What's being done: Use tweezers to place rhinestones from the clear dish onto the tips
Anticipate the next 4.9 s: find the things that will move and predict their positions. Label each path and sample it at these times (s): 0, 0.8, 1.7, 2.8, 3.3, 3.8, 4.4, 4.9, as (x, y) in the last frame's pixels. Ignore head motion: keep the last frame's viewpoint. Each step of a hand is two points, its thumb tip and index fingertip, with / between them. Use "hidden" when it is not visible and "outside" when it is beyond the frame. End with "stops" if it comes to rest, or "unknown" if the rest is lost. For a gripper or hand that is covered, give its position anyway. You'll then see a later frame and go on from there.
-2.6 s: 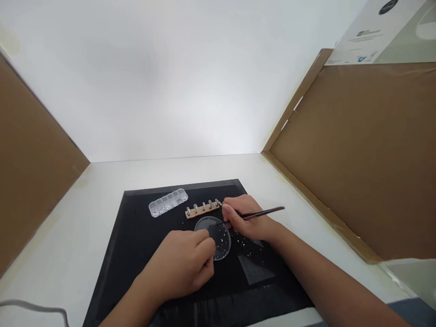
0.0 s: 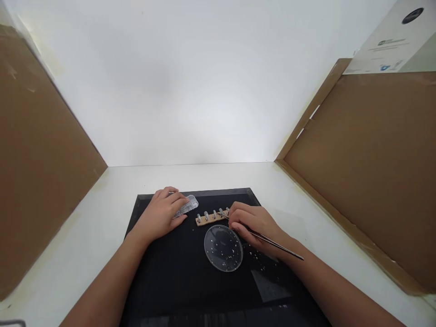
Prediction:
long metal tweezers: (262, 237) (263, 227) (269, 238) (258, 237) (256, 238) (249, 235) stops
clear plastic compartment box: (180, 206) (179, 205) (178, 210) (176, 212) stops
left hand: (184, 212)/(190, 202) (187, 210)/(187, 212) (182, 215)/(185, 210) (182, 218)/(185, 211) (182, 218)/(185, 212) (184, 221)/(187, 214) (209, 266)/(209, 259) (206, 257)/(206, 262)
right hand: (231, 221)/(233, 228) (233, 222)/(237, 231) (259, 230)/(234, 240) (239, 232)/(234, 241) (230, 234)/(231, 240) (224, 229)/(233, 241) stops

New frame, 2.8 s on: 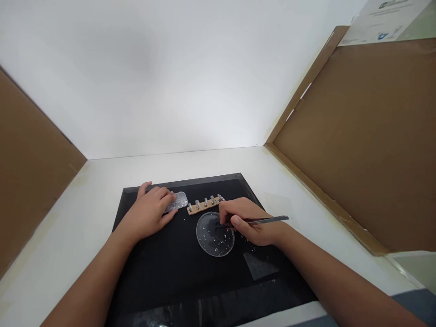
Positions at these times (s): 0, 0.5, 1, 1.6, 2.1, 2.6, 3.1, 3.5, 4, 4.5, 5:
long metal tweezers: (252, 222) (249, 222) (243, 219) (246, 218) (245, 219) (243, 220) (242, 219) (242, 216) (250, 208) (249, 203) (251, 207)
left hand: (174, 207)/(177, 200) (174, 208)/(177, 201) (176, 211)/(180, 204) (204, 254)/(203, 246) (200, 245)/(200, 249) (197, 246)/(198, 250) (196, 247)/(198, 249) (196, 247)/(199, 249) (199, 243)/(198, 245) (203, 226)/(204, 222) (198, 238)/(197, 236)
right hand: (233, 219)/(228, 227) (223, 221)/(225, 226) (218, 216)/(226, 227) (217, 216)/(227, 226) (217, 218)/(227, 227) (216, 220)/(225, 229) (214, 218)/(224, 228) (216, 214)/(224, 224) (225, 202)/(229, 216) (233, 189)/(236, 204) (223, 202)/(229, 214)

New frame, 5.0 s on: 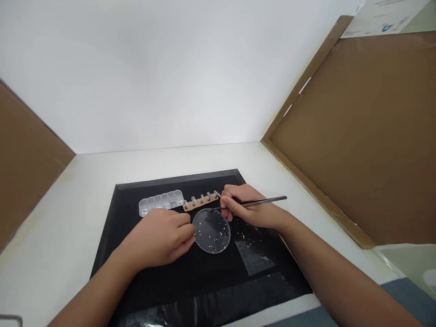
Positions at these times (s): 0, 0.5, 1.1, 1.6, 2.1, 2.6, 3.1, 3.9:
long metal tweezers: (248, 203) (242, 210) (241, 209) (240, 205) (247, 195) (249, 188) (252, 187) (253, 189)
right hand: (220, 199)/(226, 210) (216, 207)/(222, 216) (215, 203)/(219, 214) (214, 198)/(220, 211) (223, 184)/(224, 198) (230, 173)/(228, 188) (232, 172)/(230, 187) (229, 176)/(228, 188)

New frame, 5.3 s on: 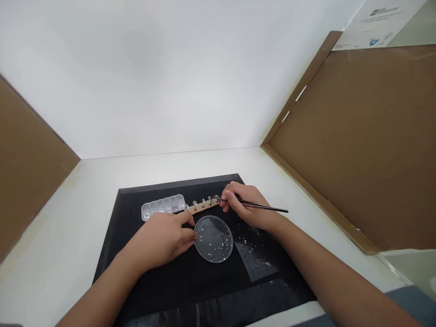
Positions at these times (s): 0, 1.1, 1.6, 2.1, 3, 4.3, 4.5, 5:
long metal tweezers: (250, 204) (252, 209) (258, 220) (256, 225) (257, 217) (247, 222) (252, 217) (253, 220)
left hand: (193, 238)/(195, 239) (193, 239)/(196, 239) (196, 248)/(199, 237) (197, 229)/(201, 220) (197, 229)/(198, 230) (182, 239)/(187, 241) (192, 237)/(198, 235) (201, 237)/(208, 235)
right hand: (224, 191)/(224, 202) (223, 197)/(225, 206) (228, 208)/(229, 214) (225, 219)/(226, 225) (230, 210)/(234, 220) (219, 228)/(230, 228) (223, 222)/(230, 225) (224, 224)/(230, 228)

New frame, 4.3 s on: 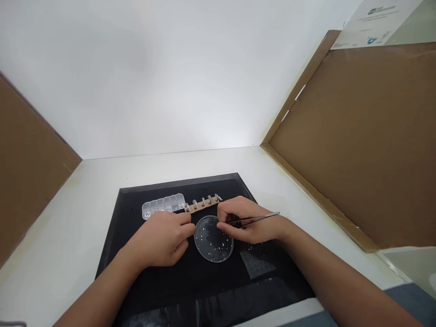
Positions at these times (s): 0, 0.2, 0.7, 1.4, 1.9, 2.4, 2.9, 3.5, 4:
long metal tweezers: (247, 220) (251, 216) (252, 218) (248, 213) (248, 214) (256, 211) (253, 215) stops
left hand: (182, 237)/(187, 239) (192, 235)/(198, 233) (201, 235)/(208, 233) (203, 231)/(204, 233) (201, 228)/(204, 232) (200, 232)/(202, 236) (202, 235)/(209, 237) (199, 236)/(197, 238) (196, 234)/(202, 240)
right hand: (219, 226)/(230, 227) (222, 220)/(229, 223) (224, 223)/(229, 226) (222, 212)/(227, 218) (225, 211)/(227, 218) (228, 211)/(234, 218) (223, 214)/(235, 225) stops

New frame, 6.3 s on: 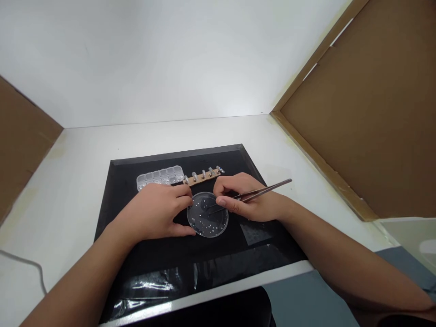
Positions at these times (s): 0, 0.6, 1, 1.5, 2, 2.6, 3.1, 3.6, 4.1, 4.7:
long metal tweezers: (250, 194) (251, 207) (248, 210) (256, 189) (264, 193) (247, 197) (250, 192) (252, 188) (249, 187) (247, 189)
left hand: (193, 228)/(188, 208) (193, 225)/(189, 207) (193, 225)/(188, 208) (193, 232)/(190, 204) (212, 213)/(215, 206) (205, 203)/(209, 203) (206, 201)/(208, 195) (201, 219)/(194, 209) (202, 218)/(191, 206) (201, 220)/(190, 207)
right hand: (215, 202)/(225, 204) (213, 213)/(223, 218) (211, 213)/(217, 221) (227, 192)/(243, 211) (235, 178)/(240, 214) (214, 207)/(210, 199) (220, 202)/(216, 198) (229, 200)/(226, 197) (228, 201)/(224, 199) (226, 203)/(224, 201)

